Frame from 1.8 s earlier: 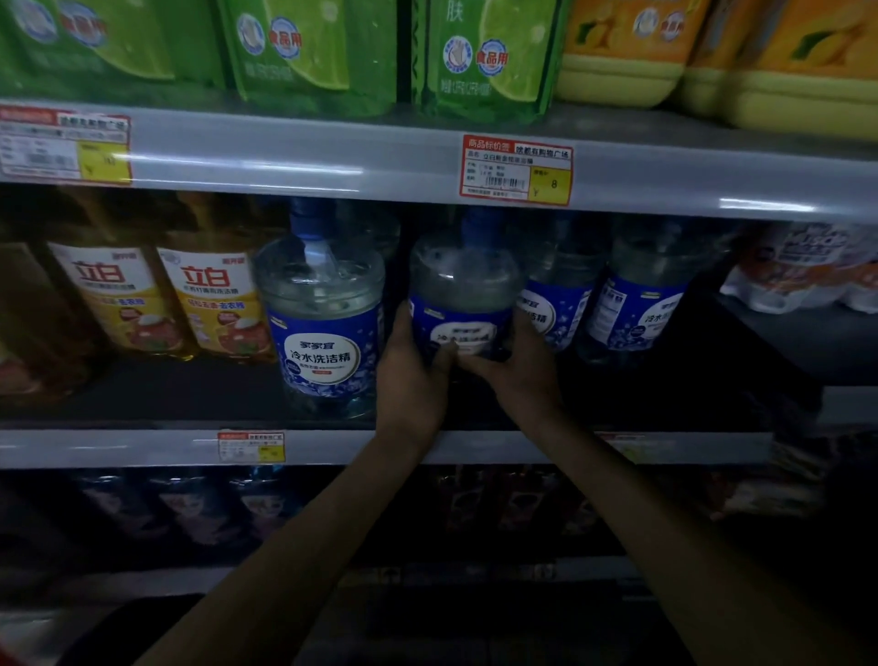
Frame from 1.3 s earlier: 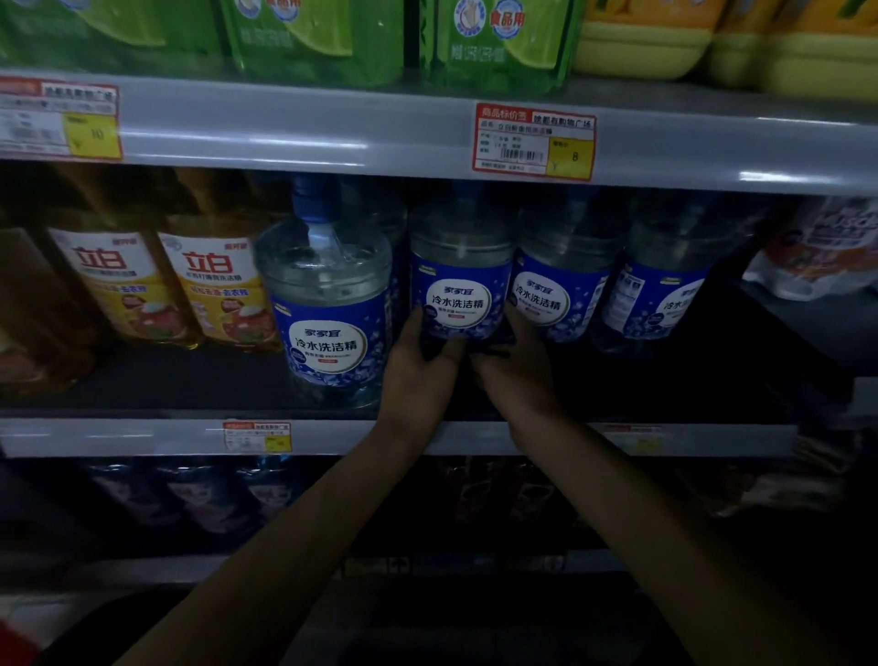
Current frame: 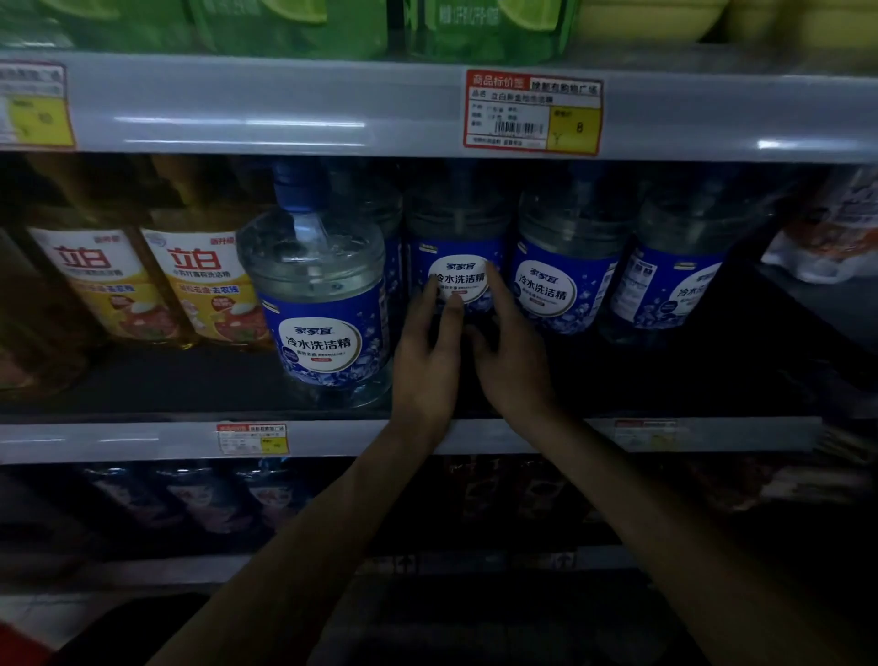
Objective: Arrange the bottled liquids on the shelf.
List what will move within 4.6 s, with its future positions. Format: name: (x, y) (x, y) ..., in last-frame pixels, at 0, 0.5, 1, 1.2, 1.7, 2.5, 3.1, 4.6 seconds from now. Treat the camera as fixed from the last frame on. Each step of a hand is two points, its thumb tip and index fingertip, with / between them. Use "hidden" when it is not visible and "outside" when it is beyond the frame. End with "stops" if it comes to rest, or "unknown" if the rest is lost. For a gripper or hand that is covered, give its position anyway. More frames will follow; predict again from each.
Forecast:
clear pump bottle of dish soap with blue label: (565, 266) (565, 266) (565, 266) (565, 266) (565, 266) (567, 266) (563, 265) (466, 312)
left hand: (456, 297)/(436, 270) (453, 321)/(424, 278) (447, 307)/(405, 272) (448, 304)/(406, 272) (450, 302)/(410, 275) (537, 328)/(507, 281) (518, 305)/(515, 287) (456, 359)/(434, 299)
right hand: (469, 327)/(495, 261) (464, 314)/(498, 274) (467, 309)/(486, 301) (466, 307)/(483, 305) (469, 307)/(480, 316) (571, 319)/(595, 308) (534, 301)/(583, 268) (461, 362)/(484, 290)

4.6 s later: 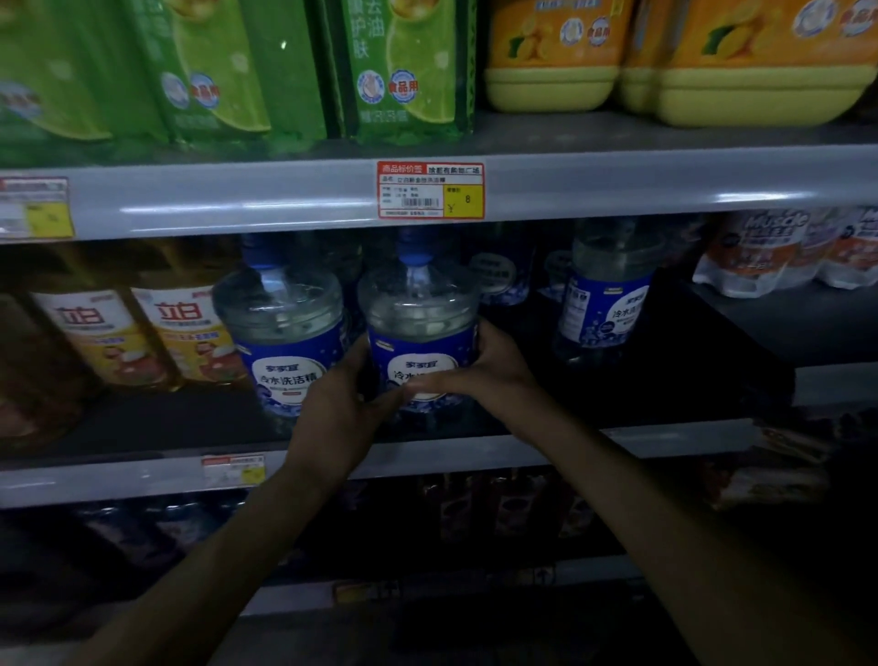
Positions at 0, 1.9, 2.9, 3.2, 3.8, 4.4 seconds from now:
left hand: (412, 386)/(391, 334) (536, 388)/(525, 346) (525, 406)/(512, 365) (524, 406)/(515, 367) (528, 410)/(519, 378) (524, 405)/(516, 371)
right hand: (417, 388)/(438, 323) (506, 329)/(500, 344) (480, 361)/(511, 295) (480, 351)/(506, 297) (475, 361)/(493, 300) (481, 353)/(499, 295)

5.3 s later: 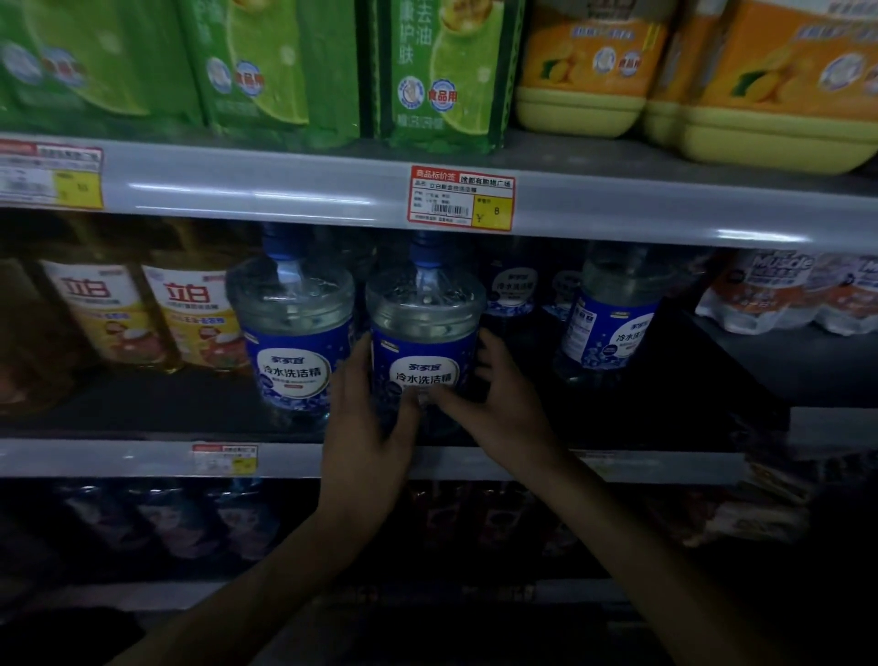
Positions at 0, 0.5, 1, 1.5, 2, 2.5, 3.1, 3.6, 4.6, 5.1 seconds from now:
clear pump bottle of dish soap with blue label: (424, 347) (425, 341) (463, 360) (528, 356) (529, 337) (525, 320) (520, 306) stops
left hand: (410, 387)/(369, 330) (438, 377)/(396, 319) (486, 402)/(434, 330) (520, 395)/(481, 324) (507, 380)/(488, 346) (501, 372)/(487, 334) (511, 361)/(497, 324) (507, 366)/(501, 325) (510, 373)/(491, 322) (512, 369)/(491, 321)
right hand: (430, 393)/(462, 330) (416, 408)/(448, 344) (452, 422)/(489, 349) (506, 418)/(544, 347) (517, 393)/(551, 340) (527, 395)/(541, 343) (512, 377)/(522, 319) (513, 373)/(527, 317) (521, 390)/(541, 325) (512, 391)/(540, 325)

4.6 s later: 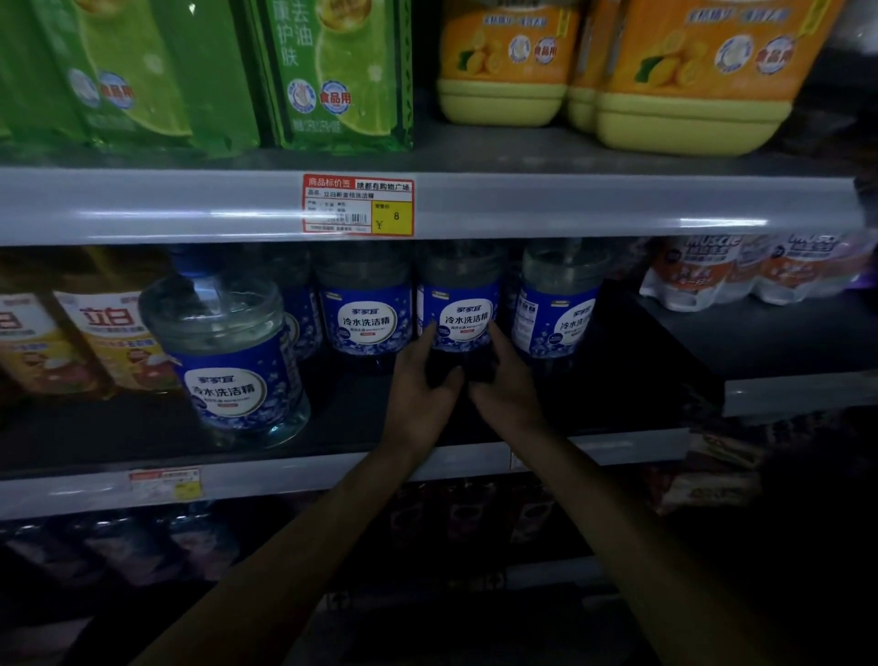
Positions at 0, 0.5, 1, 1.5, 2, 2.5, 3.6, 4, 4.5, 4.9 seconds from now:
clear pump bottle of dish soap with blue label: (557, 306) (557, 306) (557, 306) (557, 306) (559, 303) (551, 328) (462, 353) (460, 346) stops
left hand: (457, 370)/(435, 320) (458, 367)/(435, 319) (481, 373)/(478, 351) (534, 352)/(509, 320) (572, 328)/(534, 290) (557, 350)/(522, 312) (469, 389)/(438, 341) (517, 410)/(513, 361) (515, 416)/(525, 373) (510, 419)/(529, 373)
right hand: (470, 386)/(486, 319) (461, 388)/(486, 319) (509, 389)/(506, 369) (566, 365)/(581, 357) (564, 346)/(566, 306) (545, 375)/(570, 326) (503, 390)/(500, 361) (518, 376)/(525, 352) (515, 353)/(542, 315) (513, 340)/(546, 311)

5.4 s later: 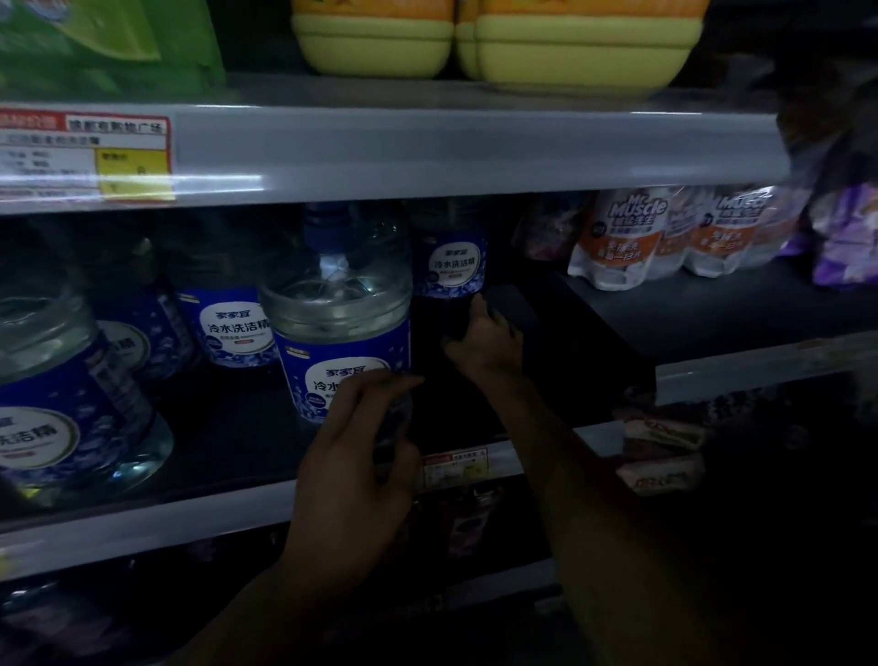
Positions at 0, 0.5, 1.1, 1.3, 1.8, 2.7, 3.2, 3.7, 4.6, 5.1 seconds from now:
clear pump bottle of dish soap with blue label: (343, 347) (343, 347) (343, 347) (343, 347) (343, 347) (343, 347) (343, 347) (343, 347) (357, 355) (501, 346)
left hand: (401, 440)/(421, 375) (400, 438)/(421, 378) (392, 434)/(412, 372) (384, 431)/(400, 371) (373, 437)/(392, 381) (373, 443)/(392, 386) (373, 441)/(393, 380) (320, 387)/(299, 359) (345, 404)/(321, 327) (481, 395)/(442, 308)
right hand: (441, 337)/(476, 296) (429, 351)/(461, 300) (425, 354)/(443, 306) (421, 350)/(444, 302) (415, 347)/(434, 300) (437, 312)/(482, 299) (442, 319)/(484, 302) (436, 357)/(460, 295) (348, 431)/(387, 353) unknown

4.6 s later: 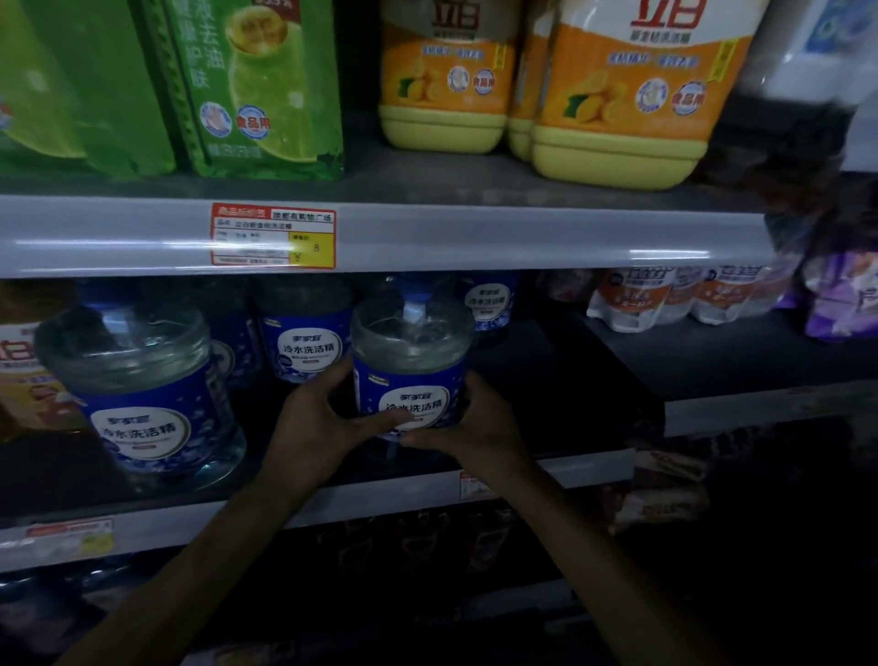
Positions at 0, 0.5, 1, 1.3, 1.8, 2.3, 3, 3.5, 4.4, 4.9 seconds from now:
clear pump bottle of dish soap with blue label: (410, 379) (533, 378) (528, 340) (509, 325) (494, 321) (496, 322) (495, 325) stops
clear pump bottle of dish soap with blue label: (143, 402) (143, 402) (143, 402) (143, 402) (143, 402) (143, 402) (143, 402) (143, 402) (143, 402) (163, 396)
left hand: (405, 420)/(383, 354) (515, 419)/(485, 344) (519, 380)/(478, 337) (508, 355)/(474, 324) (486, 371)/(471, 335) (499, 380)/(479, 341) (452, 406)/(439, 354) (399, 395)/(383, 346) (143, 423)/(115, 430) (137, 436)/(97, 382)

